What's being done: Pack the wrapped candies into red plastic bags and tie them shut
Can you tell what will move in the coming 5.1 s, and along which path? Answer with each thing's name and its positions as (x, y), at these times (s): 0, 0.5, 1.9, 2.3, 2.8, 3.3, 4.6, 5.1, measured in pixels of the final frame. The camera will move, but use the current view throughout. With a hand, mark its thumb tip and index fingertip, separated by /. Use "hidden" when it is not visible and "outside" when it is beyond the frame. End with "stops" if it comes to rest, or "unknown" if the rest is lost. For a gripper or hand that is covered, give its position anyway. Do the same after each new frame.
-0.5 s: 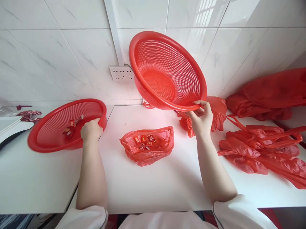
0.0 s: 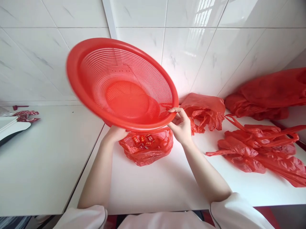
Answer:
red plastic colander basket: (123, 86) (45, 140) (56, 135) stops
red plastic colander basket: (107, 118) (143, 112) stops
red plastic bag: (146, 147) (146, 147) (146, 147) (150, 147) (144, 143) (142, 143) (147, 142) (144, 141)
right hand: (165, 120)/(170, 113) (90, 146)/(94, 135) (155, 133)/(155, 137) (172, 140)/(171, 137) (172, 126)/(169, 120) (167, 127)/(167, 114) (176, 121)/(173, 123) (169, 118)/(169, 117)

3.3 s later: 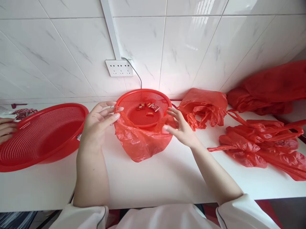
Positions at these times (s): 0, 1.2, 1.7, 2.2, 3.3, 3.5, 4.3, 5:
red plastic bag: (142, 140) (148, 139) (144, 138) (146, 142) (151, 139) (152, 138) (159, 132) (162, 148)
left hand: (121, 115)/(116, 105) (122, 123)/(120, 126) (127, 111)/(128, 112) (153, 124)/(158, 130) (145, 125)/(149, 127) (146, 126)/(146, 127) (122, 132)/(110, 138) (136, 125)/(133, 125)
right hand: (168, 123)/(167, 110) (178, 117)/(174, 119) (170, 114)/(170, 113) (159, 129)/(152, 123) (157, 123)/(152, 120) (160, 121)/(159, 121) (213, 95)/(206, 115) (160, 140)/(162, 131)

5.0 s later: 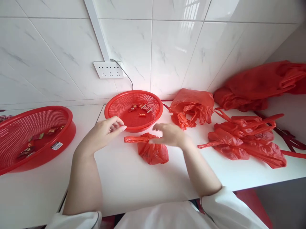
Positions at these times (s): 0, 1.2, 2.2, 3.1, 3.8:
red plastic colander basket: (134, 111) (134, 111) (111, 114) stops
red plastic bag: (153, 149) (251, 128) (246, 126) stops
red plastic bag: (182, 118) (182, 118) (168, 108) (145, 114) (141, 130)
left hand: (126, 128)/(123, 129) (126, 125)/(125, 127) (103, 135)/(101, 129) (130, 114)/(128, 127) (126, 114)/(131, 126)
right hand: (151, 142)/(154, 132) (246, 116)/(254, 113) (177, 109)/(178, 102) (184, 98)/(175, 98) (160, 130)/(155, 124)

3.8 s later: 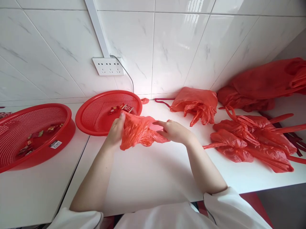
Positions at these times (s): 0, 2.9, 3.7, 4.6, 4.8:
red plastic colander basket: (109, 113) (115, 110) (141, 95) (134, 93) (136, 94)
red plastic bag: (141, 130) (145, 149) (145, 152) stops
red and gold wrapped candy: (144, 113) (144, 113) hidden (156, 135) (156, 138)
left hand: (126, 113)/(130, 126) (97, 124)/(96, 124) (120, 120)/(119, 116) (116, 119)/(116, 113) (117, 119)/(115, 112)
right hand: (161, 131)/(156, 124) (162, 135)/(158, 132) (152, 131)/(148, 123) (156, 134)/(155, 132) (157, 133)/(157, 137)

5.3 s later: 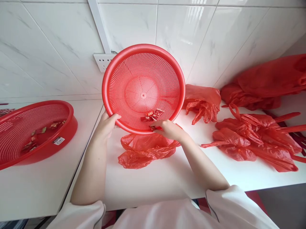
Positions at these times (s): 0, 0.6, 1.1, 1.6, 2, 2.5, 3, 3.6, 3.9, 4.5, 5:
red plastic colander basket: (143, 89) (136, 87) (144, 88) (145, 82) (130, 79) (133, 79) (147, 89) (135, 85) (136, 85) (141, 88) (145, 90)
gold and red wrapped candy: (153, 128) (155, 132) (157, 137) (157, 137) (157, 137) (157, 137) (157, 137) (157, 137) (157, 137) hidden hidden
red candy with round white label: hidden hidden hidden (153, 127) (155, 127) (150, 141) stops
red and white candy packet: (158, 114) (158, 114) (158, 114) (158, 114) (158, 114) (158, 114) (152, 125) (156, 120) (157, 120) hidden hidden
small red wrapped candy: hidden hidden hidden hidden (143, 109) (143, 109) (143, 109) (143, 109) (143, 109) (143, 109) (157, 131)
left hand: (122, 116)/(121, 112) (116, 116)/(115, 108) (121, 117)/(121, 112) (121, 115)/(118, 108) (112, 114)/(109, 108) (113, 114)/(111, 107) (119, 116)/(117, 113) (110, 115)/(109, 113) (111, 115)/(109, 114) unknown
right hand: (154, 131)/(149, 126) (157, 132)/(155, 133) (157, 121)/(153, 120) (152, 133)/(147, 126) (154, 126)/(151, 124) (154, 132)/(153, 133) (152, 137)/(149, 121) (158, 119)/(154, 120) (158, 119)/(156, 121) (158, 126)/(157, 125) (156, 138)/(151, 129)

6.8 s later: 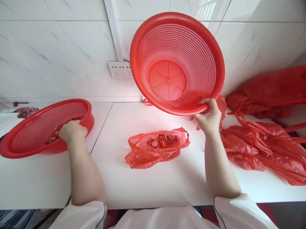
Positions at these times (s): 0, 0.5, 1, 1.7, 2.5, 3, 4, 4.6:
red plastic colander basket: hidden (114, 109) (123, 109) (119, 110) stops
red plastic colander basket: (176, 66) (165, 65) (41, 149) (40, 144) (44, 138) stops
red plastic bag: (156, 148) (156, 148) (156, 148) (156, 148) (156, 148) (156, 150) (158, 138) (159, 131)
right hand: (192, 109)/(200, 103) (188, 113)/(196, 106) (95, 154)/(102, 139) (73, 149)/(80, 142) (94, 162)/(97, 160) (147, 140)/(147, 142) (160, 138)/(153, 130) (162, 125)/(157, 122)

